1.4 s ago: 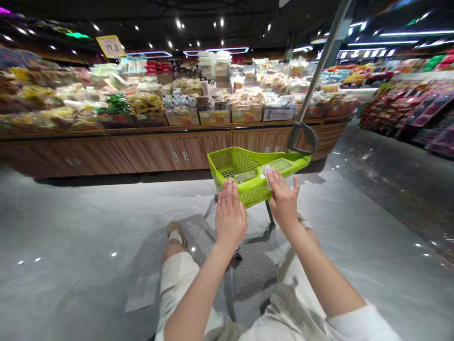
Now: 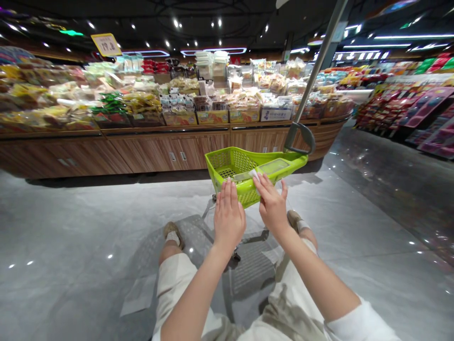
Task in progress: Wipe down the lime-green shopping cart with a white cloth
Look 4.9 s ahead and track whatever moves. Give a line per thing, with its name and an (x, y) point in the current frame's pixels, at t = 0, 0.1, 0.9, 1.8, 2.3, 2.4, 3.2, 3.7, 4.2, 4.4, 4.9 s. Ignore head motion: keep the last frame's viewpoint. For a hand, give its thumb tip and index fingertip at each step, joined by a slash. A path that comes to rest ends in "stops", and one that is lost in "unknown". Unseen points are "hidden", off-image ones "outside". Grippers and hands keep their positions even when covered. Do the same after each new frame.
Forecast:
white cloth: (255, 175) (246, 178) (236, 180) (266, 171) (261, 172) (253, 175) (247, 179) (241, 179) (260, 176) (261, 177) (265, 176)
right hand: (264, 196)/(252, 176) (256, 199)/(244, 179) (244, 203)/(231, 184) (275, 193)/(263, 171) (273, 194)/(258, 175) (263, 197)/(250, 178) (263, 199)/(247, 183) (257, 200)/(240, 184) (271, 194)/(254, 173) (268, 194)/(254, 170) (272, 189)/(258, 170)

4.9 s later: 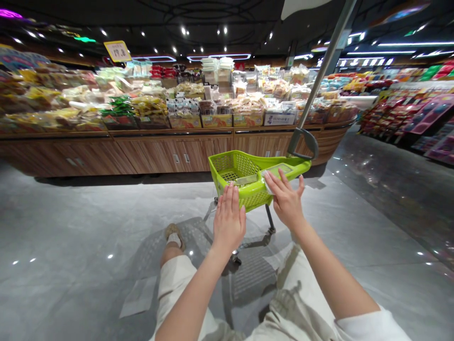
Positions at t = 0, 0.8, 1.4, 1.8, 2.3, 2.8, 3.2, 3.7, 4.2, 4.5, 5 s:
white cloth: (267, 181) (283, 176) (247, 182) (281, 174) (276, 178) (260, 182) (258, 189) (285, 179) (282, 178) (258, 183) (265, 183)
left hand: (242, 208)/(238, 186) (218, 206)/(218, 187) (246, 210)/(246, 185) (246, 210)/(246, 185) (247, 210)/(248, 185) stops
right hand: (274, 194)/(261, 174) (292, 195)/(282, 171) (257, 204)/(243, 182) (282, 200)/(280, 173) (275, 200)/(276, 177) (267, 202)/(264, 181) (269, 203)/(261, 183) (288, 197)/(287, 173) (285, 195)/(284, 173) (261, 202)/(256, 182) (267, 200)/(266, 179)

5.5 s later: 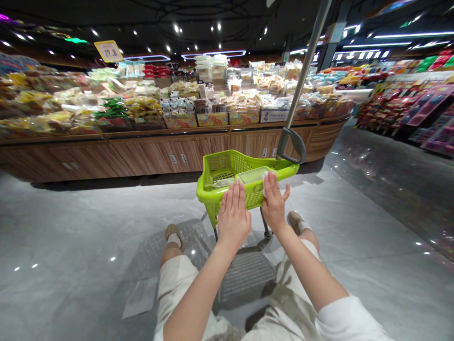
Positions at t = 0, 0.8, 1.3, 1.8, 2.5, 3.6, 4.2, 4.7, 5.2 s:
white cloth: (266, 179) (269, 178) (268, 179) (264, 180) (268, 179) (261, 179) (276, 172) stops
right hand: (267, 195)/(267, 176) (271, 193)/(269, 176) (270, 194)/(268, 176) (268, 195)/(264, 178) (266, 195)/(267, 175) (267, 195)/(261, 180) (277, 188)/(275, 168) (275, 189)/(271, 168) (283, 188)/(276, 170)

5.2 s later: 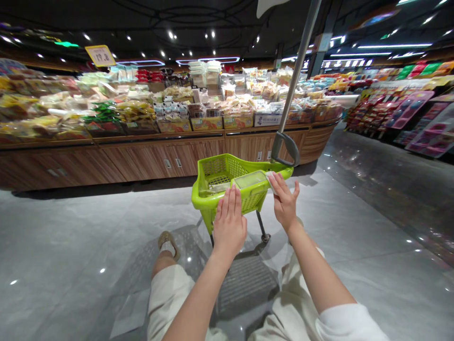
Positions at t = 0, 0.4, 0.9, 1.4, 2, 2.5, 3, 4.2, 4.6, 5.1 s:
white cloth: (270, 176) (250, 185) (243, 184) (257, 178) (240, 188) (260, 183) (267, 177) (249, 181) (273, 172) (272, 172)
left hand: (240, 214)/(238, 189) (239, 214)/(238, 188) (239, 214)/(238, 188) (239, 215)/(237, 189) (238, 214)/(238, 189) (241, 214)/(239, 189) (240, 215)/(238, 190) (241, 214)/(239, 189) (236, 215)/(236, 189) (229, 215)/(230, 190)
right hand: (277, 193)/(270, 175) (259, 202)/(248, 185) (250, 206)/(241, 186) (257, 199)/(254, 177) (247, 210)/(238, 187) (265, 201)/(263, 179) (271, 193)/(267, 173) (256, 201)/(248, 180) (280, 193)/(271, 171) (286, 186)/(271, 172)

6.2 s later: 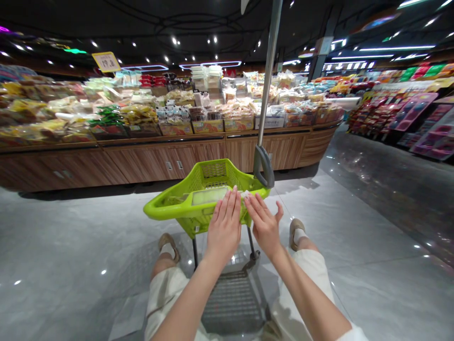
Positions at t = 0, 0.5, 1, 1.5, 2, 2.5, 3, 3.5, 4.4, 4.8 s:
white cloth: (246, 195) (256, 191) (260, 191) (244, 196) (244, 194) (258, 191) (260, 189) (248, 192) (244, 193) (243, 194)
right hand: (258, 217)/(247, 198) (265, 213)/(253, 194) (264, 214)/(257, 194) (254, 217)/(245, 200) (253, 216)/(244, 199) (263, 213)/(255, 196) (262, 211)/(258, 194) (252, 214)/(250, 197) (250, 215)/(246, 198) (250, 216)/(246, 200)

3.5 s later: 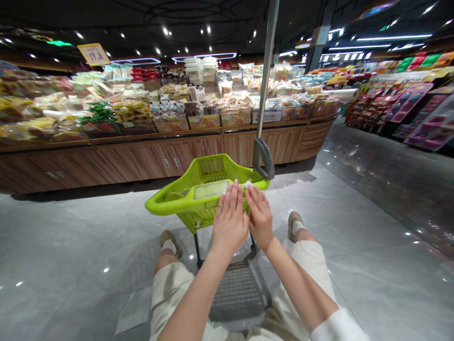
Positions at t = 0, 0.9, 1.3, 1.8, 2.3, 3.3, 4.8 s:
right hand: (253, 207)/(251, 189) (251, 208)/(247, 191) (251, 209)/(247, 193) (256, 208)/(248, 191) (263, 205)/(255, 187) (255, 207)/(250, 188) (255, 206)/(252, 189)

